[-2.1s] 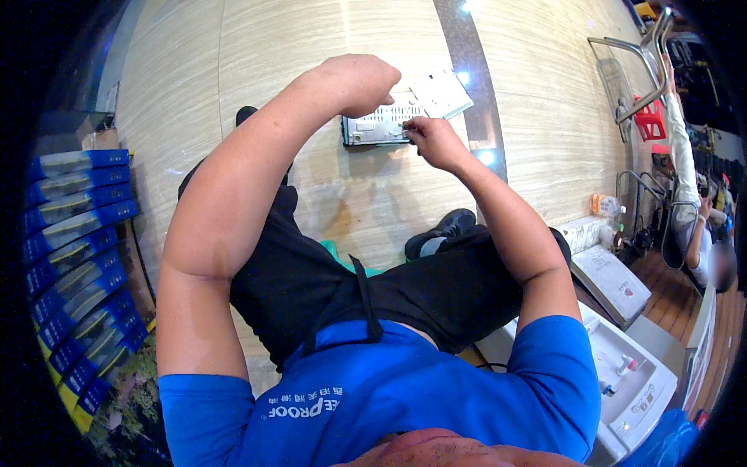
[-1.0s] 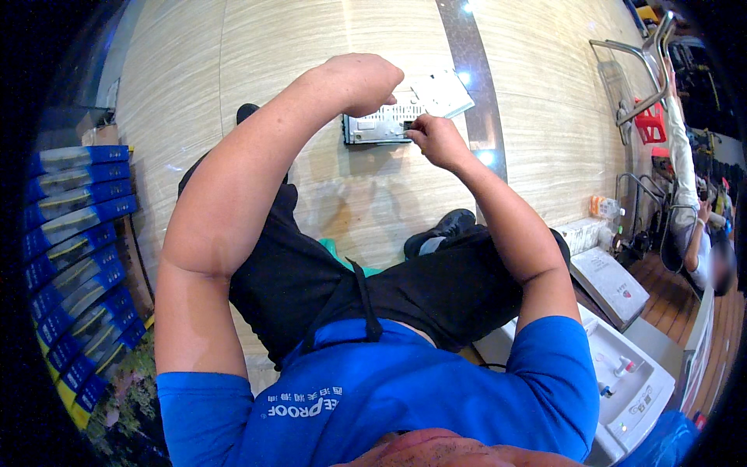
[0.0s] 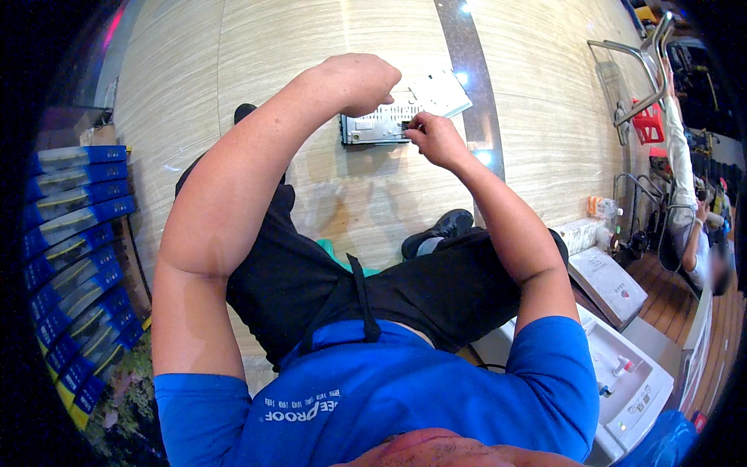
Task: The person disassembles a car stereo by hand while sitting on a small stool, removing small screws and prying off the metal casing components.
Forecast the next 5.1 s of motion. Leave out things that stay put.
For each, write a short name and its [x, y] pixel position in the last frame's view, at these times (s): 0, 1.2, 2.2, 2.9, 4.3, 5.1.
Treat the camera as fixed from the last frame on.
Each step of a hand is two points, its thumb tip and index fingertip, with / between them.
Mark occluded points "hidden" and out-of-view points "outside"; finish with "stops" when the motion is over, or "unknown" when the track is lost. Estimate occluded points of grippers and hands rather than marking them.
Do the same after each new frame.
small screwdriver with green handle: [407, 128] [406, 129] [408, 128] [407, 127] [405, 127] [438, 162]
right hand: [409, 132]/[412, 130] [408, 133]/[407, 129] [408, 133]/[409, 128] [410, 131]/[413, 127] [406, 130]/[409, 128] [449, 177]/[449, 181]

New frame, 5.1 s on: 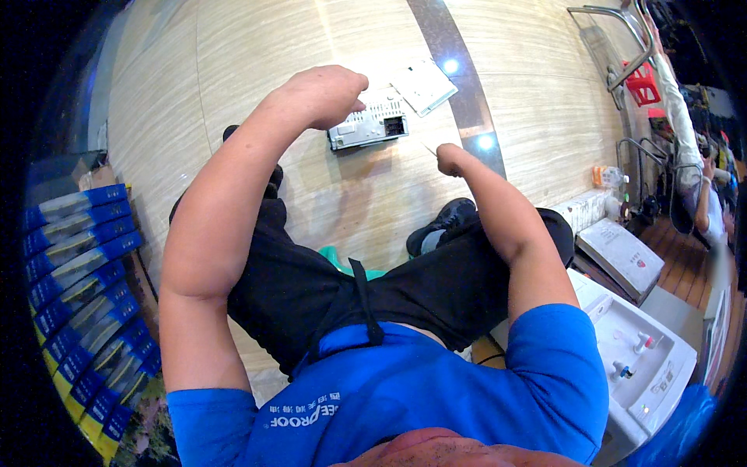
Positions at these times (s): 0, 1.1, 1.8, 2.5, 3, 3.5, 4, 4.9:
small screwdriver with green handle: [434, 153] [443, 100] [441, 86] [431, 72] [411, 49] [448, 51] [418, 83] [388, 118]
left hand: [359, 106]/[349, 95] [352, 146]/[364, 117] [353, 125]/[352, 104] [422, 76]/[419, 76] [405, 51]/[401, 59] [423, 44]/[426, 57] [432, 53]/[429, 71] [408, 35]/[405, 32]
right hand: [448, 167]/[449, 171] [441, 100]/[443, 100] [436, 92]/[438, 93] [413, 96]/[413, 84] [413, 68]/[418, 64] [441, 62]/[446, 60] [446, 64]/[451, 57] [386, 129]/[393, 129]

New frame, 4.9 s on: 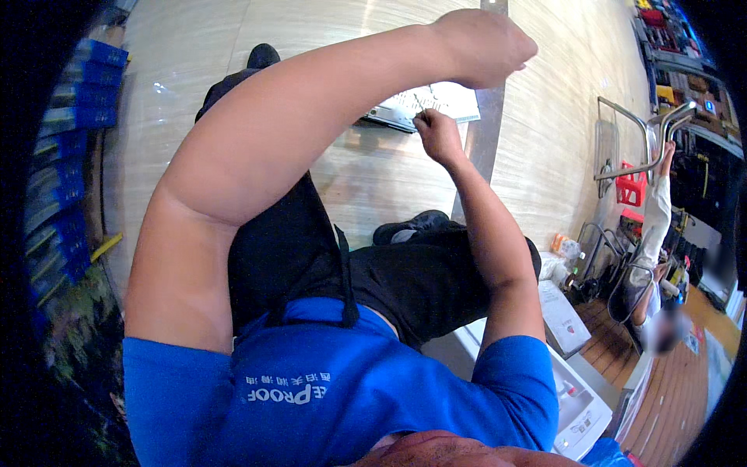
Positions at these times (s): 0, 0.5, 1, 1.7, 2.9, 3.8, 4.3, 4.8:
small screwdriver with green handle: [421, 112] [412, 114] [407, 111] [411, 112] [406, 113] [503, 104] [508, 103] [519, 99]
left hand: [516, 65]/[509, 60] [488, 45]/[496, 50] [470, 46]/[477, 48] [465, 53]/[474, 59] [471, 64]/[478, 68] [495, 97]/[486, 82] [506, 84]/[501, 69] [487, 73]/[474, 64]
right hand: [416, 120]/[420, 123] [407, 122]/[413, 122] [403, 121]/[408, 121] [404, 122]/[415, 123] [402, 116]/[415, 122] [498, 114]/[501, 102] [504, 110]/[506, 96] [521, 102]/[522, 96]

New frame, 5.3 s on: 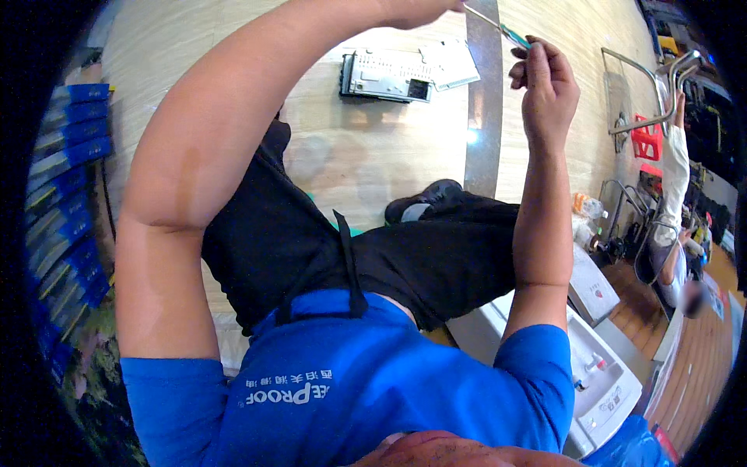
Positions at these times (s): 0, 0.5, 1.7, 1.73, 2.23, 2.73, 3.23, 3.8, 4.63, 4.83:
small screwdriver with green handle: [509, 34] hidden [486, 38] [487, 32] [458, 64] [412, 84] [412, 89] [407, 78] hidden hidden
left hand: [455, 5]/[444, 0] outside [449, 0]/outside [451, 1]/outside [381, 12]/[369, 11] [380, 23]/[367, 17] [375, 27]/[363, 20] [381, 20]/[373, 11] [373, 42]/[372, 29] [375, 35]/[379, 19]
right hand: [530, 48]/[523, 40] [497, 9]/outside [506, 43]/[489, 22] [505, 45]/[490, 24] [464, 68]/[463, 63] [416, 91]/[418, 87] [414, 94]/[414, 88] [408, 84]/[413, 81] [397, 93]/[403, 93] [393, 91]/[391, 89]

